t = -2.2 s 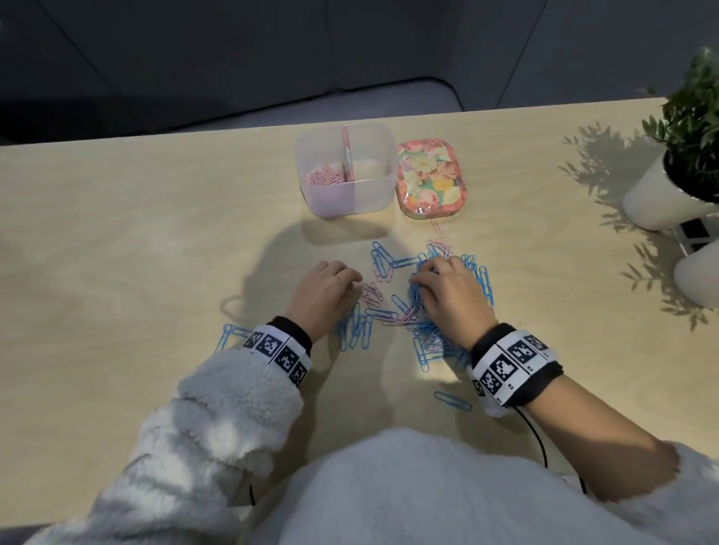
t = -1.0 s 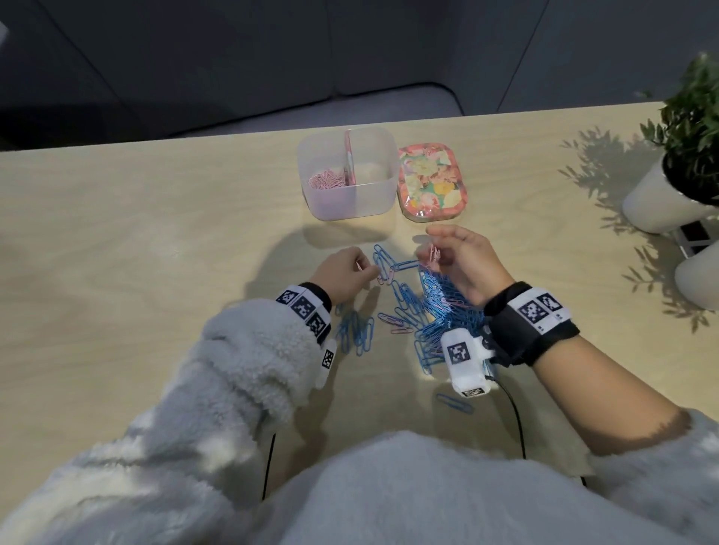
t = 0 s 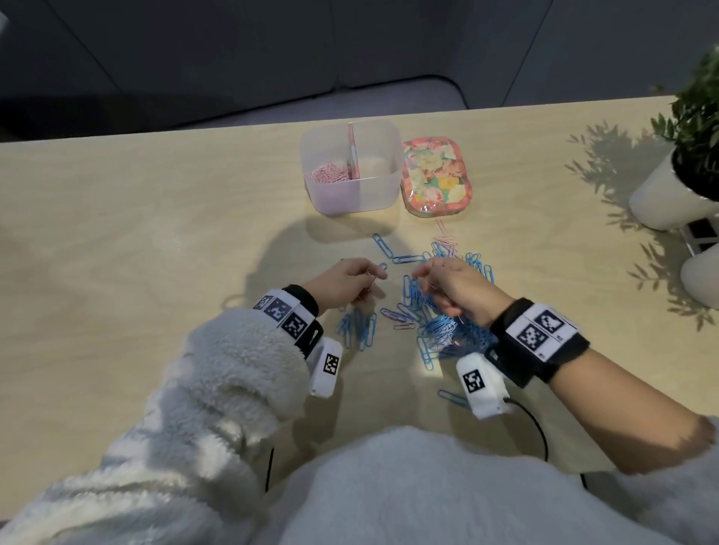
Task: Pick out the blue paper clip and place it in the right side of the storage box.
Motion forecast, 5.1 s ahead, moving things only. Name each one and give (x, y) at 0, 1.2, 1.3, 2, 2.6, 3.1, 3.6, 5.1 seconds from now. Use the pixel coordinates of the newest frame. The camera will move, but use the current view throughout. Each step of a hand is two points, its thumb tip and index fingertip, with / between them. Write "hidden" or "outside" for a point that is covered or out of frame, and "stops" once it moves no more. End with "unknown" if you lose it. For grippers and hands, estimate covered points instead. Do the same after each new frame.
pile of mostly blue paper clips: (444, 328) (444, 328) (444, 328) (444, 328) (448, 309) (456, 313) (457, 321) (457, 321)
bunch of pink paper clips: hidden hidden hidden hidden (446, 242) (454, 231) hidden (496, 256)
left hand: (370, 275)/(384, 278) (332, 174)/(330, 180) (335, 160)/(332, 167) (294, 178)/(311, 158) (408, 293)/(417, 287) (424, 289)/(438, 262) (403, 270)/(402, 261) (438, 262)/(431, 260)
right hand: (429, 276)/(416, 277) (408, 278)/(414, 283) (404, 248)/(408, 251) (341, 139)/(321, 138) (458, 295)/(449, 287) (455, 236)/(451, 233) (442, 239)/(432, 235) (494, 247)/(480, 247)

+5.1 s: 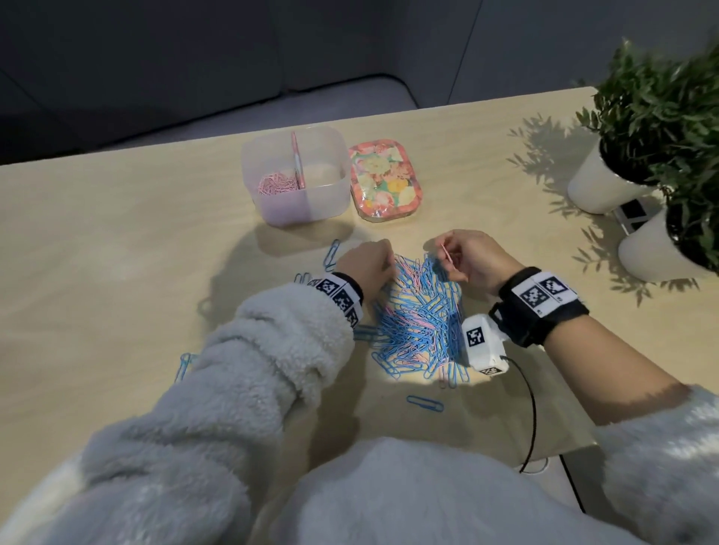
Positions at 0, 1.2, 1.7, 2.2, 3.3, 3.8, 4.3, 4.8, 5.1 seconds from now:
bunch of pink paper clips: (449, 256) hidden hidden (445, 269) (462, 267) (430, 255) (400, 244) (354, 191) (321, 152)
bunch of pink paper clips: hidden hidden hidden hidden (353, 241) (362, 254) (333, 227) (302, 198) (282, 180)
left hand: (395, 267)/(388, 265) (368, 250)/(369, 247) (361, 225)/(366, 221) (374, 270)/(377, 265) (357, 227)/(361, 236) (375, 261)/(371, 259) (350, 258)/(346, 260) (277, 168)/(272, 167) (270, 178)/(276, 172)
right hand: (447, 247)/(433, 248) (427, 255)/(426, 261) (426, 274)/(428, 278) (436, 255)/(434, 256) (457, 255)/(456, 257) (444, 294)/(447, 288) (401, 240)/(389, 241) (376, 255)/(384, 261) (317, 165)/(316, 168)

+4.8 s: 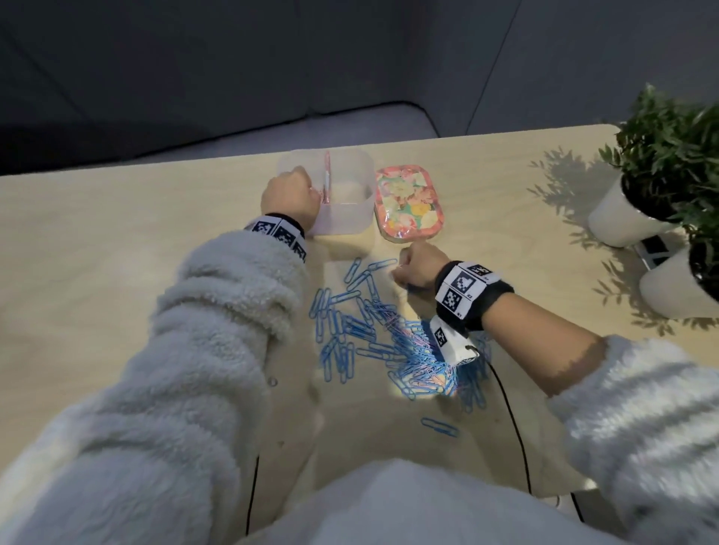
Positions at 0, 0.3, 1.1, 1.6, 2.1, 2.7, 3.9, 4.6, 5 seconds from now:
bunch of pink paper clips: (380, 213) (352, 175) hidden hidden hidden hidden hidden hidden hidden
bunch of pink paper clips: (329, 217) (312, 199) hidden hidden hidden hidden hidden hidden hidden
bunch of pink paper clips: hidden hidden hidden hidden hidden hidden (432, 301) (419, 289) (412, 281)
left hand: (308, 188)/(303, 186) (301, 196)/(307, 191) (373, 304)/(377, 298) (338, 293)/(343, 293) (377, 307)/(375, 304) (398, 307)/(391, 313) (455, 308)/(438, 312) (422, 294)/(422, 295) (416, 284)/(422, 291)
right hand: (396, 275)/(404, 281) (347, 187)/(347, 190) (405, 300)/(400, 304) (415, 313)/(420, 316) (423, 317)/(432, 316) (456, 293)/(450, 286) (484, 276)/(482, 286) (506, 293)/(493, 284) (499, 332)/(494, 323)

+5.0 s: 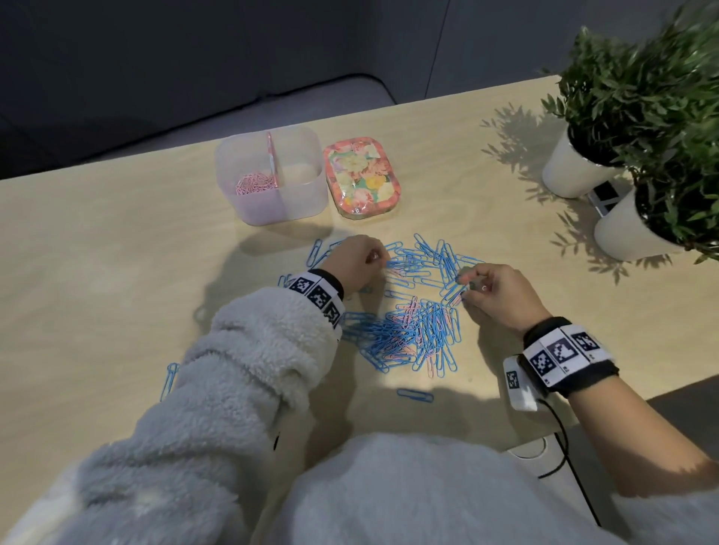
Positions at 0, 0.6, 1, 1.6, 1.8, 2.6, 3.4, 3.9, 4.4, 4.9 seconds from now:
bunch of pink paper clips: (374, 256) hidden hidden hidden hidden hidden (361, 275) (334, 249) (304, 220) (270, 188)
bunch of pink paper clips: hidden hidden hidden hidden (431, 296) (460, 276) (453, 303) (459, 275) (465, 277) (470, 278)
left hand: (378, 259)/(385, 265) (358, 242)/(357, 253) (387, 253)/(386, 261) (377, 251)/(379, 252) (384, 262)/(382, 265) (378, 262)/(374, 267) (370, 284)/(370, 282) (395, 306)/(398, 300) (388, 313)/(387, 312) (279, 193)/(283, 198)
right hand: (465, 295)/(459, 287) (483, 274)/(486, 281) (451, 305)/(458, 307) (418, 284)/(429, 293) (401, 310)/(415, 312) (428, 281)/(435, 285) (441, 287)/(450, 288) (436, 282)/(443, 285) (436, 317)/(447, 325) (450, 292)/(446, 291)

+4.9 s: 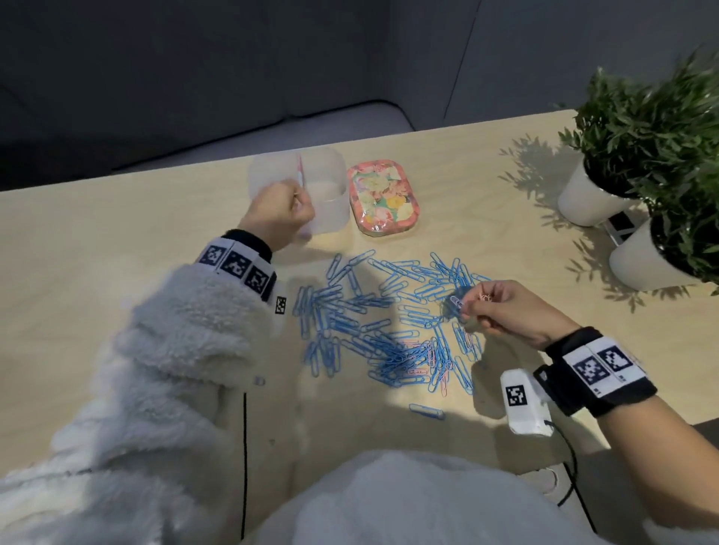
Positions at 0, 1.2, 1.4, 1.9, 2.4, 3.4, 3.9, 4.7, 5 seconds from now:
pile of mostly blue paper clips: (395, 331) (395, 331) (395, 331) (418, 328) (427, 327) stops
bunch of pink paper clips: hidden hidden hidden hidden hidden (447, 337) (476, 324) (463, 377) (461, 379)
left hand: (306, 207)/(309, 212) (334, 321)/(338, 323) (373, 346)/(376, 342) (388, 363)/(384, 345) (415, 333)/(410, 327) (397, 327)/(400, 324) (421, 343)/(420, 336) (395, 299)/(391, 304) (404, 319)/(409, 333)
right hand: (465, 310)/(460, 309) (316, 167)/(298, 172) (405, 230)/(395, 231) (468, 329)/(478, 334) (465, 332)/(470, 333) (429, 347)/(438, 352) (473, 311)/(470, 313) (445, 390)/(441, 381) (448, 388)/(456, 390)

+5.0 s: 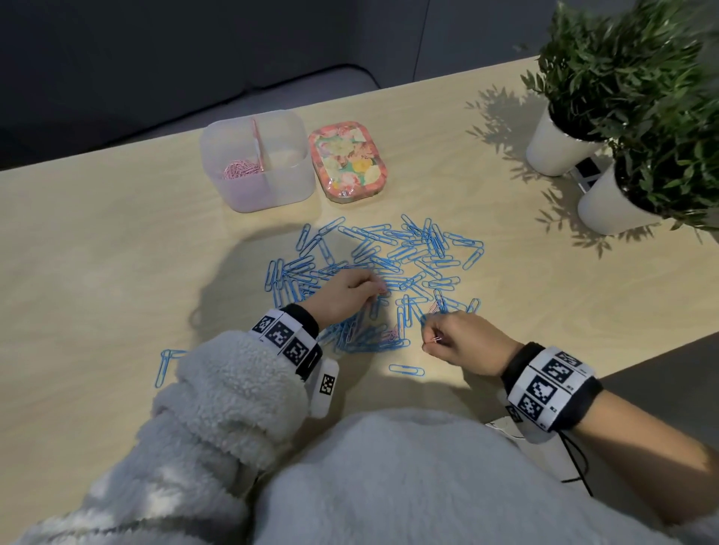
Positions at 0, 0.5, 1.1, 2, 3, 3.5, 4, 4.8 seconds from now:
bunch of pink paper clips: (439, 337) (449, 299) (449, 269) (423, 291) (401, 302) (390, 307) (404, 294) (313, 169)
bunch of pink paper clips: hidden hidden (357, 291) hidden (305, 296) (335, 308) hidden hidden
left hand: (378, 283)/(383, 296) (396, 325)/(394, 322) (381, 296)/(379, 296) (358, 322)/(348, 324) (326, 298)/(325, 292) (338, 293)/(345, 302) (352, 305)/(345, 303) (246, 249)/(244, 254)
right hand: (427, 347)/(434, 348) (430, 311)/(435, 309) (429, 271)/(433, 275) (404, 301)/(409, 307) (364, 306)/(356, 302) (373, 325)/(375, 318) (391, 305)/(389, 301) (292, 158)/(285, 162)

